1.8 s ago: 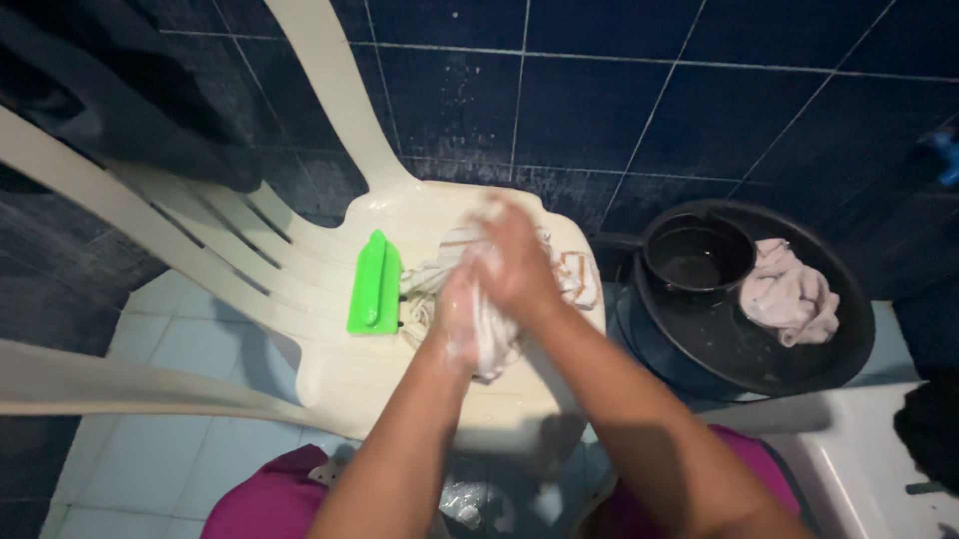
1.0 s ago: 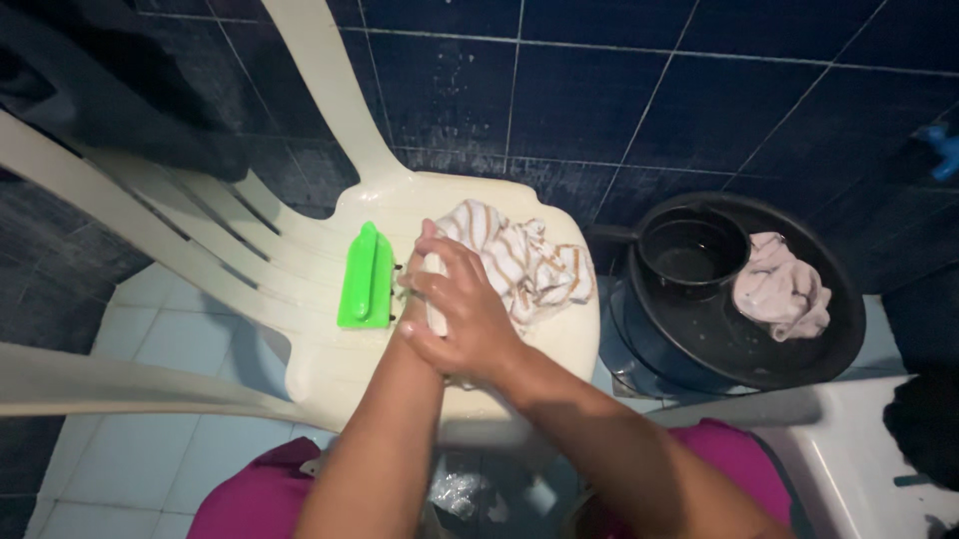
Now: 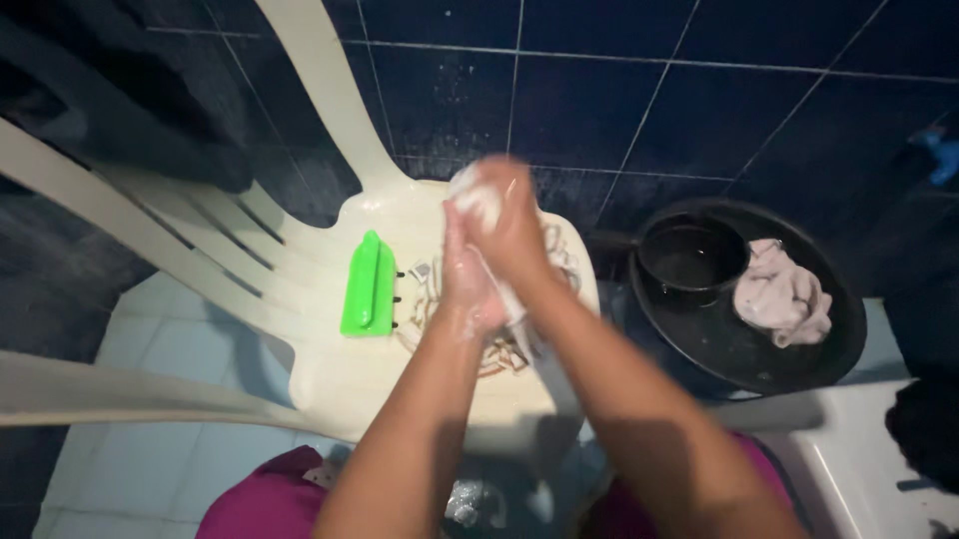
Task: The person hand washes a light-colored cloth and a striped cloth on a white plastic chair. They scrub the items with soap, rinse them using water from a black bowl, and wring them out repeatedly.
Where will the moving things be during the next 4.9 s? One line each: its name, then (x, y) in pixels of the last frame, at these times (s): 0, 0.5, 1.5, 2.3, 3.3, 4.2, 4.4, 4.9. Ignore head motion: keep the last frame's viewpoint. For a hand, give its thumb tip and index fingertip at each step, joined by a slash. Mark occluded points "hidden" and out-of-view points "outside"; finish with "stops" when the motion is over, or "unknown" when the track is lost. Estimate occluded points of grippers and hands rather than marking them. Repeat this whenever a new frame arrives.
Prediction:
white cloth with tan stripes: (494, 284) (492, 307) (518, 243) (476, 252) (480, 292) (517, 195) (484, 266) (481, 283)
left hand: (442, 223)/(501, 209) (460, 253)/(488, 245) (460, 155)/(512, 157) (474, 249)/(500, 228) (486, 253)/(524, 252) (469, 84)/(506, 74) (486, 199)/(521, 189) (486, 260)/(517, 245)
right hand: (467, 213)/(481, 177) (455, 275)/(464, 237) (539, 305)/(543, 277) (489, 223)/(497, 188) (485, 253)/(485, 223) (544, 273)/(541, 246) (497, 235)/(509, 203) (493, 236)/(499, 214)

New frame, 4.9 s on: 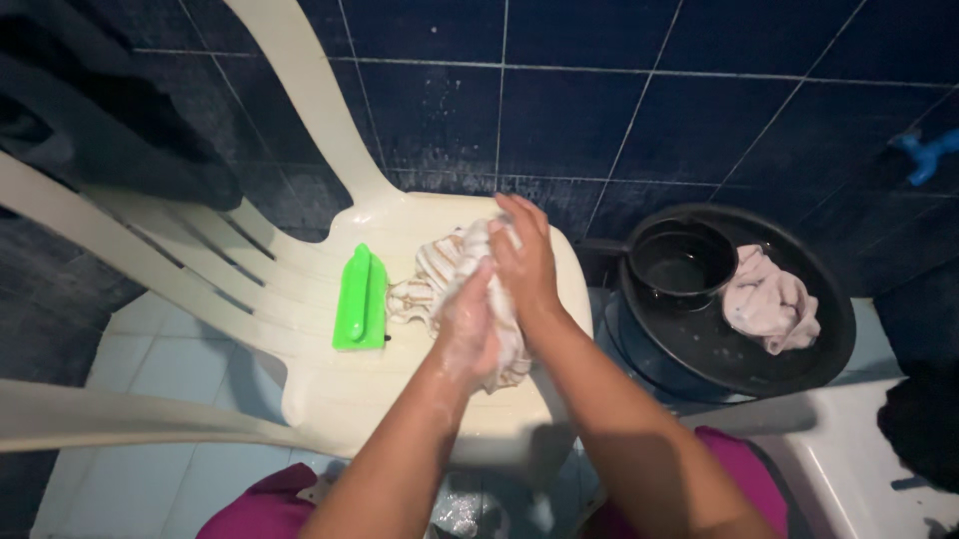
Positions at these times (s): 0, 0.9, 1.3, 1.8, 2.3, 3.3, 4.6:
white cloth with tan stripes: (468, 284) (477, 293) (512, 210) (500, 275) (504, 284) (453, 276) (490, 277)
left hand: (472, 261)/(503, 246) (509, 277)/(532, 280) (465, 115)/(497, 108) (445, 257)/(471, 252) (444, 255)/(474, 249) (437, 222)/(491, 205) (459, 260)/(486, 243)
right hand: (478, 237)/(483, 215) (519, 254)/(507, 232) (559, 264)/(539, 254) (454, 290)/(474, 247) (451, 306)/(454, 266) (467, 274)/(480, 236) (439, 327)/(427, 292)

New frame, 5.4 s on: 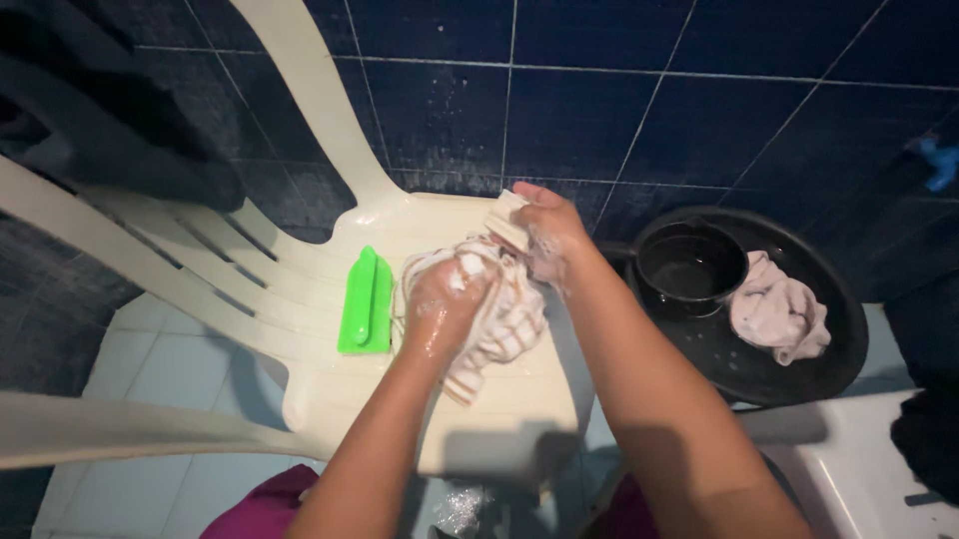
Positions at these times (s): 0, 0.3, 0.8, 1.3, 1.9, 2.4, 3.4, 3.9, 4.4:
white cloth with tan stripes: (491, 311) (490, 312) (483, 336) (457, 209) (484, 278) (500, 306) (494, 279) (498, 302) (481, 256)
cream soap bar: (508, 219) (486, 213) (455, 241) hidden hidden hidden hidden hidden hidden
left hand: (492, 283)/(478, 273) (500, 316)/(484, 286) (505, 323)/(473, 301) (404, 96)/(424, 80) (458, 213)/(471, 211) (522, 255)/(490, 203) (476, 187)/(494, 182) (521, 224)/(512, 203) (384, 162)/(412, 169)
right hand: (511, 214)/(512, 189) (496, 189)/(506, 201) (475, 230)/(477, 212) (507, 264)/(511, 253) (490, 210)/(478, 203) (530, 246)/(531, 234) (474, 176)/(486, 175) (519, 190)/(521, 162) (512, 194)/(500, 168)

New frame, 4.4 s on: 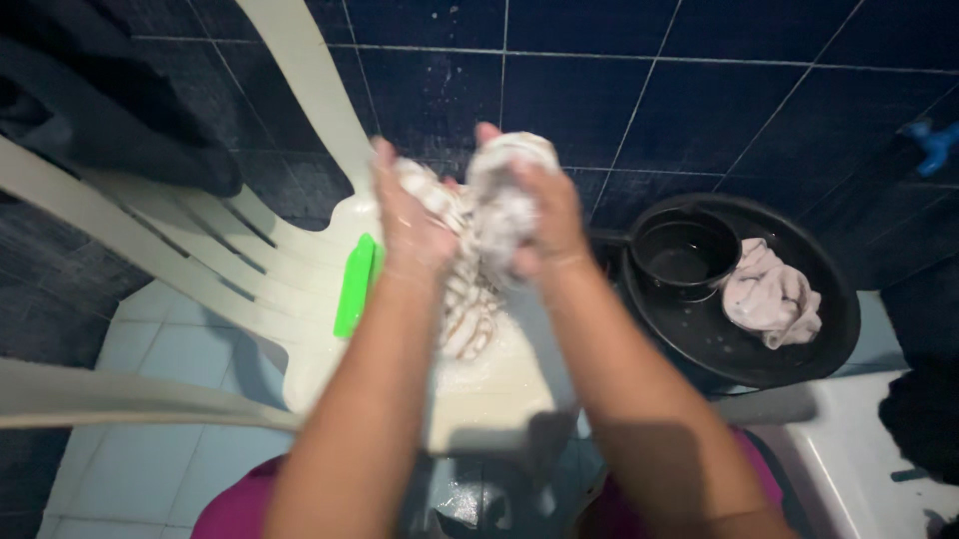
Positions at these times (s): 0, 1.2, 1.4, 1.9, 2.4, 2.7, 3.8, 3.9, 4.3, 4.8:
white cloth with tan stripes: (477, 240) (460, 214) (442, 198) (475, 265) (492, 273) (475, 251) (477, 275) (486, 270) (454, 251) (453, 215)
left hand: (381, 148)/(409, 155) (482, 68)/(483, 73) (336, 32)/(369, 35) (448, 181)/(454, 178) (515, 206)/(479, 168) (515, 122)/(490, 122) (471, 180)/(471, 183) (480, 181)/(478, 183) (499, 133)/(483, 126) (428, 164)/(455, 159)
right hand: (506, 177)/(493, 152) (487, 223)/(497, 196) (533, 177)/(512, 161) (462, 150)/(469, 167) (504, 173)/(519, 188) (501, 197)/(501, 187) (468, 186)/(476, 191) (502, 160)/(520, 174) (481, 209)/(474, 206) (428, 190)/(442, 162)

